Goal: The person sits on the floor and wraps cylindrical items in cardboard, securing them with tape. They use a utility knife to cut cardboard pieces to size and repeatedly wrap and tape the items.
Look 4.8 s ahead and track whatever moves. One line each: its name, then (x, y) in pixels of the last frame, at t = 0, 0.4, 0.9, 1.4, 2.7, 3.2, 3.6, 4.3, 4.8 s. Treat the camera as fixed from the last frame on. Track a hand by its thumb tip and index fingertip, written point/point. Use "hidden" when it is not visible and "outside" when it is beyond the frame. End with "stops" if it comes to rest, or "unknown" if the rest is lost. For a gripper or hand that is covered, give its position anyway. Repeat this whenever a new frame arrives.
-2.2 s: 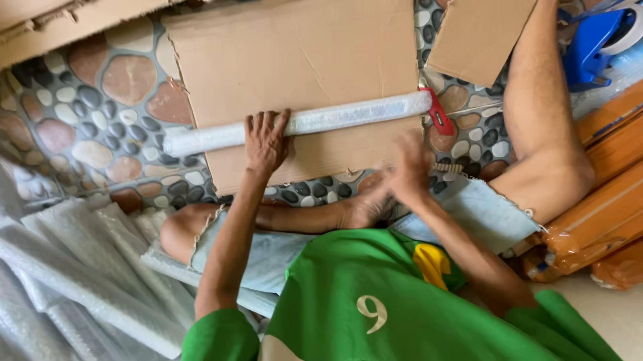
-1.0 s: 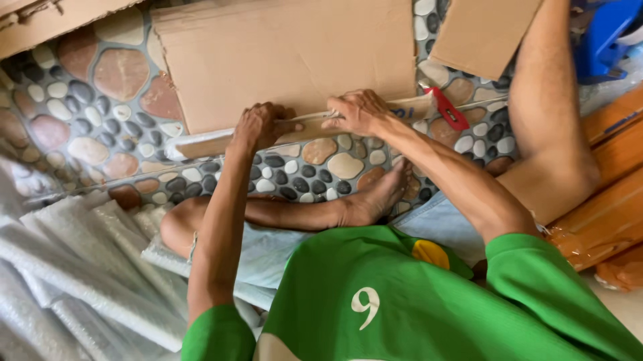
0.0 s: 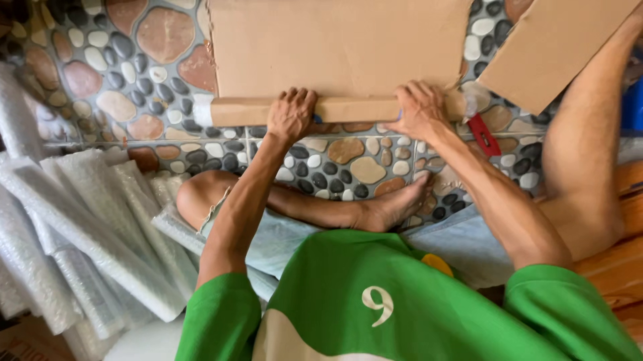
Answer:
bubble-wrapped cylinder: (337, 109) (321, 135) (320, 138) (321, 132) (318, 129) (321, 104) (324, 99) (321, 97) (317, 116)
cardboard wrapper with blue print: (337, 55) (326, 88) (325, 94) (323, 95) (320, 110) (322, 97) (325, 100) (319, 99) (316, 116)
cardboard piece with blue edge: (558, 48) (558, 48) (558, 48) (558, 48) (558, 48) (558, 48) (558, 48) (558, 48) outside
left hand: (325, 131)/(311, 102) (280, 150)/(263, 128) (278, 158)/(267, 126) (289, 155)/(269, 123) (325, 140)/(312, 119) (334, 127)/(312, 90) (331, 124)/(309, 83) (328, 123)/(317, 79) (321, 136)/(309, 104)
right hand: (384, 127)/(397, 96) (372, 149)/(384, 120) (394, 157)/(405, 132) (362, 147)/(362, 115) (342, 140)/(361, 111) (341, 90)/(357, 55) (341, 88)/(362, 82) (351, 100)/(368, 67) outside

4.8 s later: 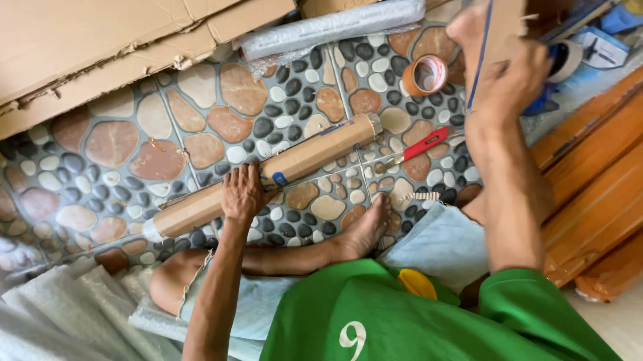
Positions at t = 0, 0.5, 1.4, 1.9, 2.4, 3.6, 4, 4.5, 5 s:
bubble-wrapped cylinder: (265, 176) (264, 173) (281, 170) (279, 171) (278, 174) (277, 174) (283, 171) (284, 170) (284, 178)
cardboard wrapper with blue print: (267, 175) (267, 172) (284, 167) (283, 169) (282, 171) (280, 172) (286, 168) (287, 166) (287, 175)
orange tape roll: (425, 76) (425, 76) (297, 202) (295, 203) (285, 211) (282, 216) (298, 201) (305, 196) (309, 200)
cardboard piece with blue edge: (497, 45) (519, 43) stops
left hand: (275, 192)/(254, 169) (279, 190)/(253, 162) (284, 179)/(269, 159) (285, 181)/(269, 160) (280, 176)/(271, 160) (280, 174)/(270, 160) (291, 173)/(273, 159) (286, 171)/(273, 158) (310, 190)/(274, 167)
right hand: (500, 72)/(509, 45) (414, 104)/(420, 76) (309, 198)/(308, 192) (305, 196)/(310, 179) (302, 202)/(285, 184) (307, 203)/(292, 195) (330, 196)/(326, 197) (340, 233)/(345, 238) (277, 159)/(280, 155)

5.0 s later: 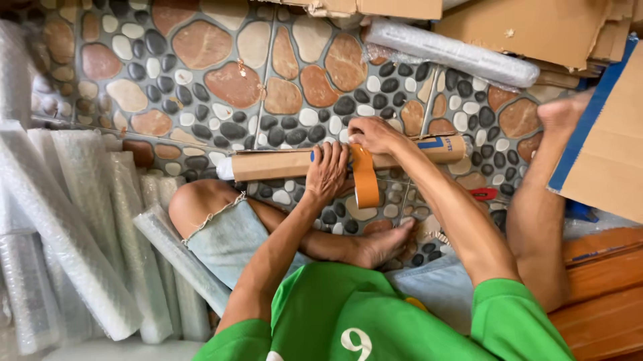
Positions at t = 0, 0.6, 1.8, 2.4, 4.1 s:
bubble-wrapped cylinder: (344, 159) (347, 159) (427, 182) (311, 163) hidden
cardboard wrapper with blue print: (348, 158) (351, 158) (424, 184) (313, 164) hidden
orange tape roll: (367, 191) (367, 188) hidden (316, 195) (477, 102)
left hand: (359, 182)/(343, 145) (360, 170)/(342, 147) (380, 186)/(401, 236) (322, 187)/(320, 148) unknown
right hand: (348, 140)/(351, 137) (348, 144)/(347, 141) (392, 206)/(395, 204) (306, 198)/(309, 193) (513, 97)/(485, 94)

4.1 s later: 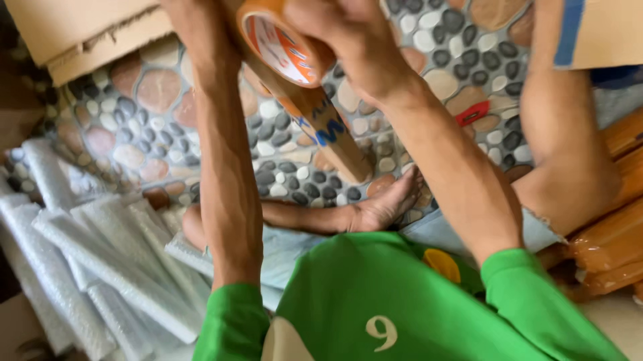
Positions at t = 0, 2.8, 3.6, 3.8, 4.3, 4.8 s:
cardboard wrapper with blue print: hidden (187, 161) (256, 154) (249, 155) (246, 167) (227, 160)
red utility knife: (470, 114) (470, 114) (470, 114) (470, 114) (470, 114) (439, 127)
orange tape roll: (286, 42) (315, 198) (372, 151) (371, 154) (389, 163) (389, 163)
right hand: (307, 21)/(303, 27) (278, 189)/(310, 198) (361, 165)/(377, 155) (354, 162)/(377, 152) (390, 136)/(394, 129) (433, 141)/(438, 115)

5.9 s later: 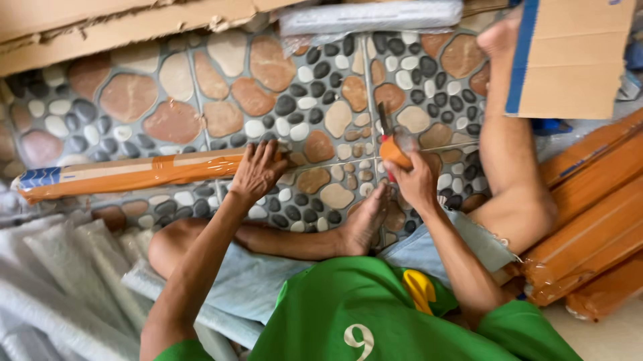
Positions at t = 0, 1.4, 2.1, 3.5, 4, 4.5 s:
cardboard wrapper with blue print: (153, 171) (98, 163) stops
red utility knife: (388, 142) (406, 147) (401, 151) (392, 164) (360, 89) (334, 37)
orange tape roll: (399, 149) (438, 84) stops
large plain cardboard sheet: (100, 15) outside (145, 14) (196, 162) (192, 162) (187, 165)
narrow plain cardboard flap: hidden outside outside (354, 94) (383, 105) (382, 100)
left hand: (287, 168)/(284, 162) (172, 16)/(176, 2) (215, 72)/(210, 45) (312, 75)/(281, 26) (330, 36)/(311, 51) (328, 32)/(318, 51)
right hand: (386, 163)/(399, 156) (398, 138)/(403, 128) (389, 142)/(396, 135) (380, 144)/(385, 148) (356, 67)/(354, 66) (343, 35)/(339, 46)

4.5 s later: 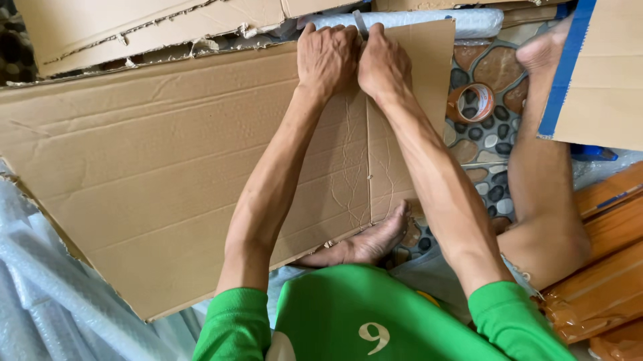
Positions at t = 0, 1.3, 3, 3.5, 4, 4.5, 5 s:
red utility knife: (366, 40) (375, 179) (554, 183) (464, 141) (453, 164) stops
large plain cardboard sheet: (206, 165) (201, 171) hidden (256, 169) (266, 171) (282, 184) (315, 268)
narrow plain cardboard flap: (412, 110) (395, 109) (525, 118) (581, 117) stops
left hand: (359, 34)/(347, 54) (346, 38)/(330, 42) unknown
right hand: (375, 39)/(371, 49) (372, 182)/(378, 181) (588, 127)/(592, 125) (449, 137)/(456, 133) (359, 242)/(357, 206) (400, 242)/(367, 224) (450, 302)/(412, 273)

